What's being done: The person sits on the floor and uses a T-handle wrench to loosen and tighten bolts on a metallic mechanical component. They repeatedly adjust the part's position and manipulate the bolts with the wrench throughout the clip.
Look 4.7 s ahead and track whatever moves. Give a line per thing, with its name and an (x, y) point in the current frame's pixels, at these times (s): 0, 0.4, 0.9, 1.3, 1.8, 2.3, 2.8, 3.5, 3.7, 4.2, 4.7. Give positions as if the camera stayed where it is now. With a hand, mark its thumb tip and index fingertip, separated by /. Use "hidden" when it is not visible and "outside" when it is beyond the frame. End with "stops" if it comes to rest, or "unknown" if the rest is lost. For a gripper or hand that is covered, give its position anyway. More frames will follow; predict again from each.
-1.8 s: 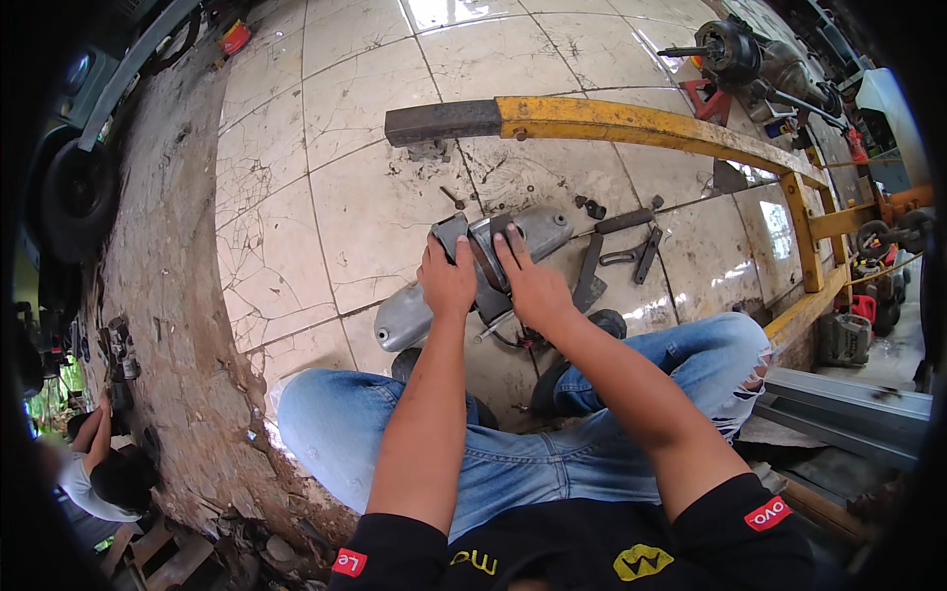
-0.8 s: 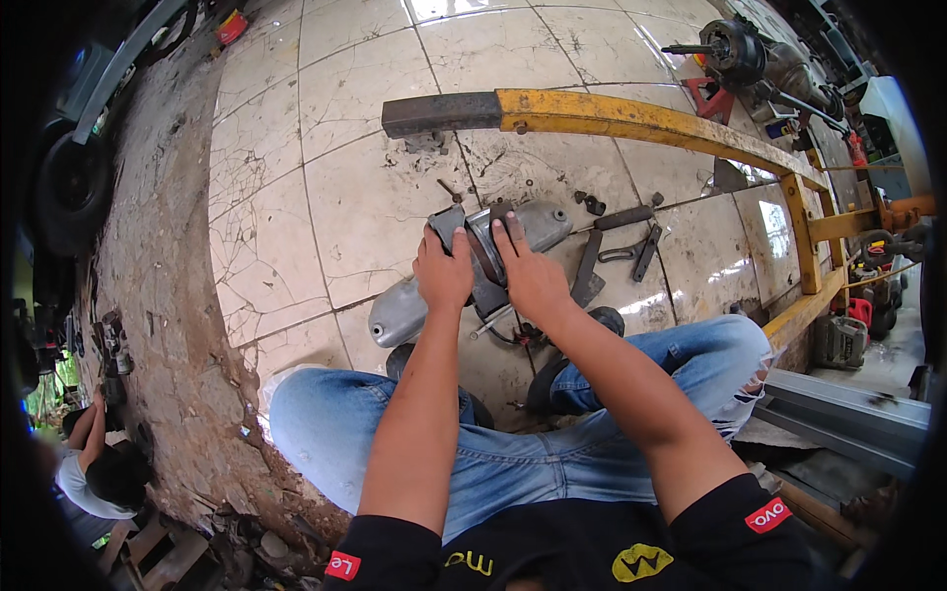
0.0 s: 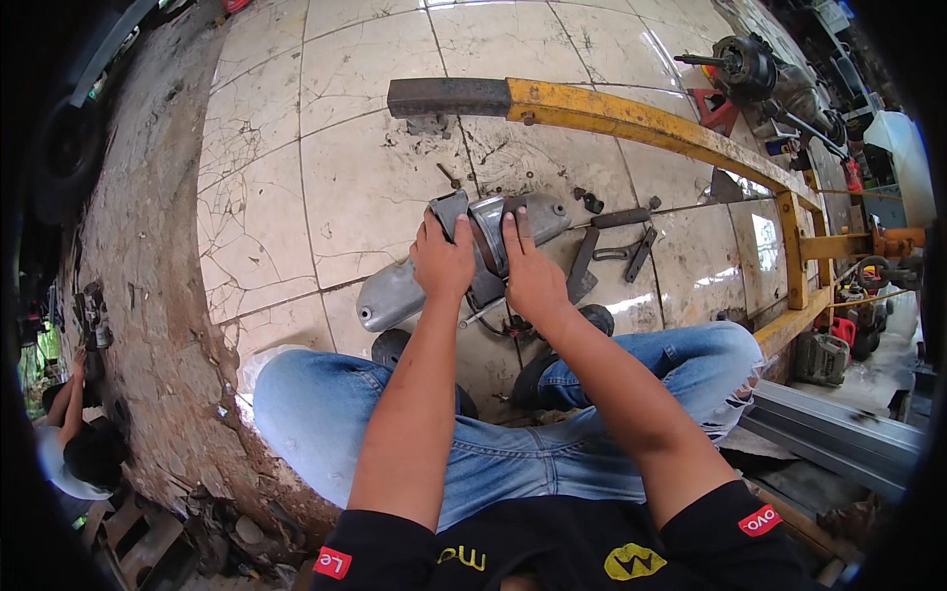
small piece of dark sandpaper: (515, 207) (504, 207) (517, 198) (497, 207) (491, 201) (503, 226) (508, 236) (503, 218) (508, 250) (498, 223) (487, 209)
right hand: (520, 283)/(511, 224) (514, 270)/(502, 220) (522, 255)/(508, 203) (522, 257)/(504, 212) (514, 258)/(491, 215) (530, 280)/(502, 236) (536, 288)/(507, 244) (530, 288)/(504, 235) (530, 307)/(506, 256) (520, 289)/(497, 241) (510, 269)/(489, 223)

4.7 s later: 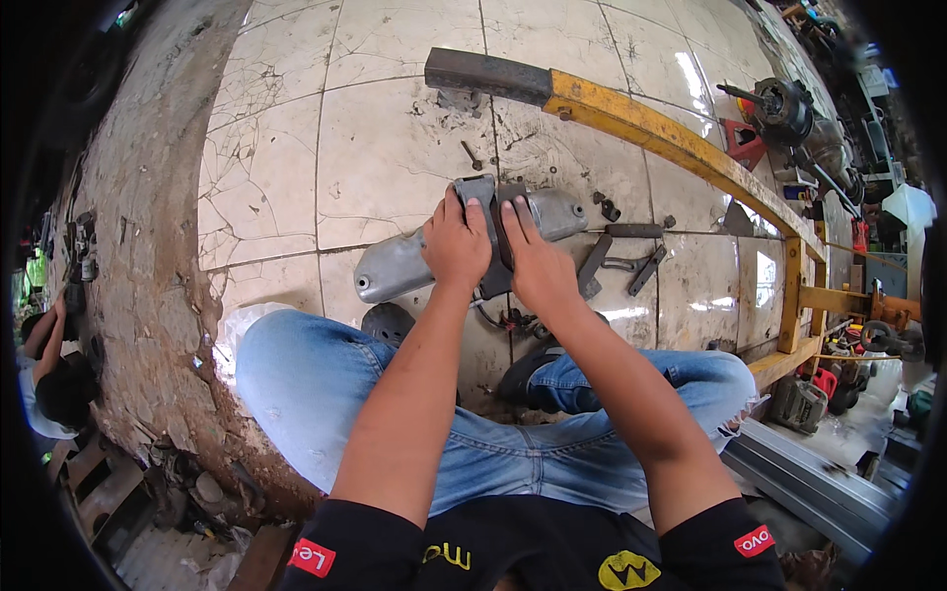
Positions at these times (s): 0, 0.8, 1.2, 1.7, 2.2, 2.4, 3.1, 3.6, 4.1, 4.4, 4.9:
small piece of dark sandpaper: (512, 195) (519, 194) (515, 189) (514, 203) (521, 220) (517, 206) (531, 253) (530, 241) (518, 198) (525, 211) (523, 188)
right hand: (524, 261)/(512, 210) (532, 260)/(518, 208) (531, 255)/(513, 201) (534, 270)/(513, 216) (535, 285)/(513, 232) (535, 275)/(512, 215) (539, 311)/(520, 255) (531, 306)/(520, 244) (530, 271)/(514, 211) (539, 279)/(518, 215) (530, 253)/(517, 198)

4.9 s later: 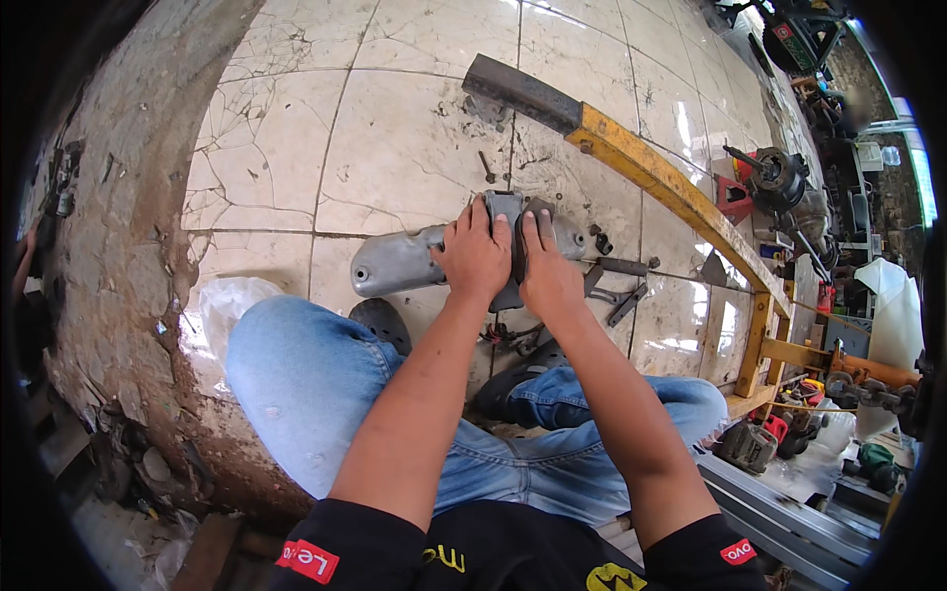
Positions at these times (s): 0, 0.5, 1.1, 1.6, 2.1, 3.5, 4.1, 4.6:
small piece of dark sandpaper: (539, 210) (537, 224) (550, 223) (545, 213) (544, 215) (552, 227) (558, 222) (559, 220)
right hand: (534, 272)/(531, 219) (539, 282)/(538, 232) (540, 280)/(547, 228) (540, 283)/(540, 223) (538, 284)/(539, 225) (544, 285)/(550, 236) (545, 280)/(545, 228) (550, 280)/(553, 219)

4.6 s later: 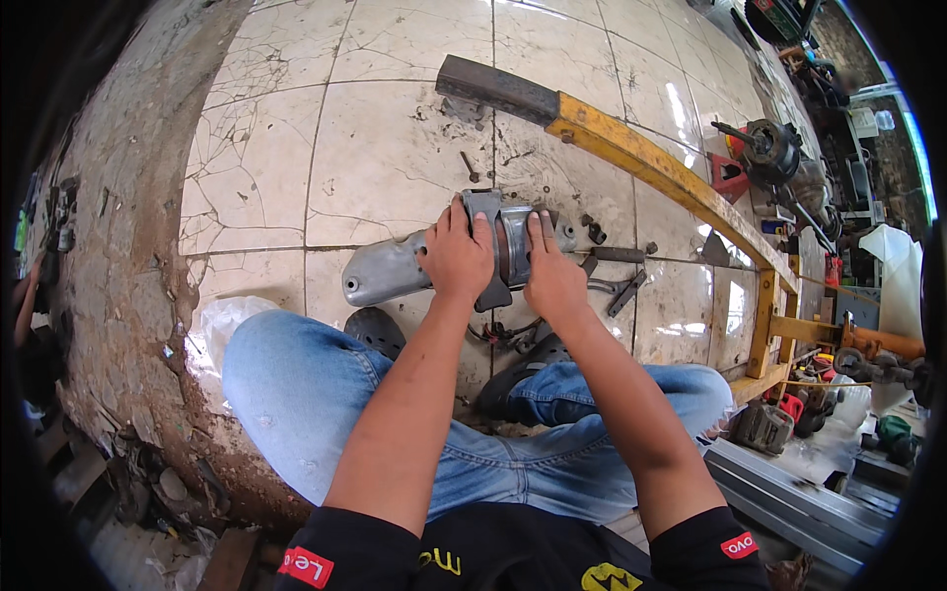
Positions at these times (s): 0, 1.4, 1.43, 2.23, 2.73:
small piece of dark sandpaper: (543, 214) (525, 228) (524, 228) (533, 220) (537, 218)
right hand: (540, 276)/(537, 214) (531, 286)/(524, 231) (533, 285)/(525, 228) (531, 285)/(524, 224) (526, 286)/(531, 228)

